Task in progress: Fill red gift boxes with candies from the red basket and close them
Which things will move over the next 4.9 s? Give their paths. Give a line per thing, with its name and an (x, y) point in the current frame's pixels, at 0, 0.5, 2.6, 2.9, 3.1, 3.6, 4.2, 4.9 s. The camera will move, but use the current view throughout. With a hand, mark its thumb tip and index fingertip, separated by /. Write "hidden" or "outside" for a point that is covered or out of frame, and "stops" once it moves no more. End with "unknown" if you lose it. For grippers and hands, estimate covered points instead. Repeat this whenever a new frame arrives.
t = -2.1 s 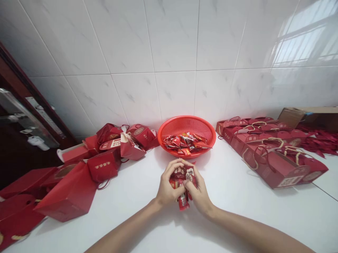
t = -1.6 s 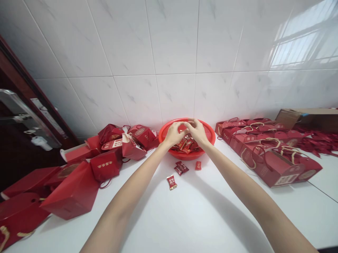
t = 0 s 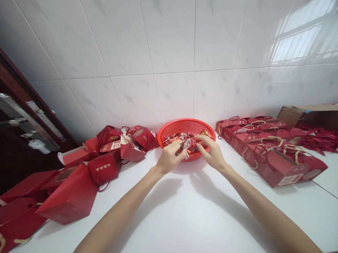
small red gift box with cord handles: (103, 169) (103, 169) hidden (129, 153) (166, 168) (181, 186) (180, 187) (173, 186)
few red wrapped candies: (186, 145) (183, 134) hidden hidden hidden hidden hidden hidden
left hand: (185, 148)/(187, 150) (182, 133)/(187, 130) unknown
right hand: (197, 144)/(192, 138) (200, 154)/(195, 152) (197, 160)/(193, 162) (195, 160)/(191, 158) (190, 168)/(188, 153) (192, 174)/(187, 165) (181, 190)/(179, 174) (184, 208)/(185, 205)

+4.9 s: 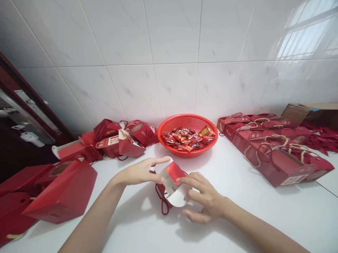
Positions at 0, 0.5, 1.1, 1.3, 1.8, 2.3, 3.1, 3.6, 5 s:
small red gift box with cord handles: (173, 185) (170, 184) (178, 184) (183, 175) stops
small bunch of red and white wrapped candies: hidden hidden hidden hidden hidden (178, 133) (172, 136) (170, 128) (171, 134)
left hand: (166, 179)/(172, 159) (162, 199)/(169, 156) (169, 198)/(176, 158) (174, 186)/(176, 152) (171, 142)/(172, 138) (178, 139)/(181, 126) (173, 140)/(175, 132) (172, 129)/(172, 124) (171, 130)/(173, 131)
right hand: (185, 207)/(186, 205) (180, 189)/(171, 185) (187, 187)/(186, 165) (190, 177)/(193, 159) (201, 140)/(200, 141) (189, 126)/(188, 127) (187, 127)/(188, 127) (186, 127)/(187, 131) (186, 127)/(188, 130)

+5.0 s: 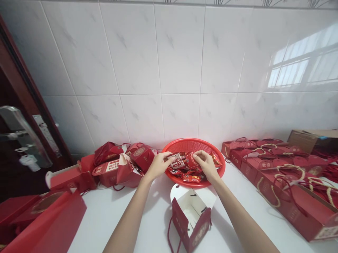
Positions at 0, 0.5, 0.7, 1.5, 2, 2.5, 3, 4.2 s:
small bunch of red and white wrapped candies: (176, 161) (175, 155) (175, 155) (176, 163) (178, 165) (182, 160) stops
small bunch of red wrapped candies: (194, 159) (199, 152) (197, 153) (196, 152) (198, 150) (200, 150) (198, 152) (198, 156)
left hand: (177, 157)/(178, 158) (175, 151)/(173, 155) (175, 152)/(173, 150) (175, 171)/(183, 155) (180, 167)/(186, 162) (187, 157)/(186, 159) (186, 154)/(183, 152) (193, 159)/(187, 157)
right hand: (192, 154)/(194, 157) (198, 147)/(198, 148) (195, 150)/(196, 148) (190, 154)/(197, 153) (196, 150)/(195, 150) (200, 149)/(200, 151) (196, 153)/(196, 153) (191, 158)/(192, 153)

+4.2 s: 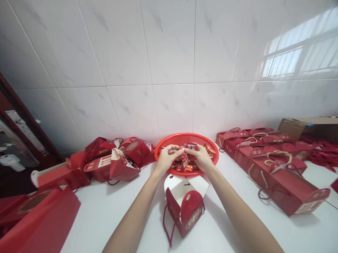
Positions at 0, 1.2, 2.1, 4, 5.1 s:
small red gift box with cord handles: (185, 207) (185, 207) (185, 207) (187, 212) (191, 217)
left hand: (185, 150)/(181, 149) (184, 150)/(181, 144) (185, 161)/(186, 165) (174, 204)/(185, 185) (184, 205)/(187, 193)
right hand: (184, 149)/(185, 145) (185, 149)/(182, 146) (192, 140)/(189, 138) (206, 240)/(210, 248) (205, 232)/(197, 212)

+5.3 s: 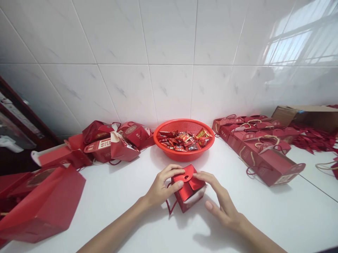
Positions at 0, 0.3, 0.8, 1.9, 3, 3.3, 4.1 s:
small red gift box with cord handles: (188, 188) (189, 190) (189, 195) (185, 200) (210, 229) (209, 214) (195, 220)
left hand: (184, 181)/(186, 172) (183, 180)/(188, 176) (182, 186)/(187, 177) (182, 184)/(185, 172) (231, 159)/(224, 166) (222, 172)/(205, 146) unknown
right hand: (206, 202)/(197, 178) (201, 182)/(198, 170) (202, 178)/(195, 176) (191, 189)/(187, 183) (190, 163)/(197, 172) (200, 162)/(208, 169) (188, 173)/(200, 175)

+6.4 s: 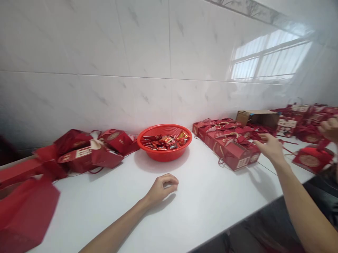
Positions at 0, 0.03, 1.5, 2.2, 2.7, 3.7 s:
tall red gift box with window: (25, 214) (25, 214) (83, 185) (156, 173) (154, 176) (150, 173)
left hand: (178, 187)/(179, 188) (178, 187)/(179, 187) (94, 164)/(85, 155) (150, 157)/(154, 150) (155, 151)/(155, 156) (153, 146)/(151, 151)
right hand: (252, 138)/(255, 139) (250, 138)/(251, 139) outside (159, 180)/(158, 159) (160, 182)/(157, 164) (157, 176)/(158, 166)

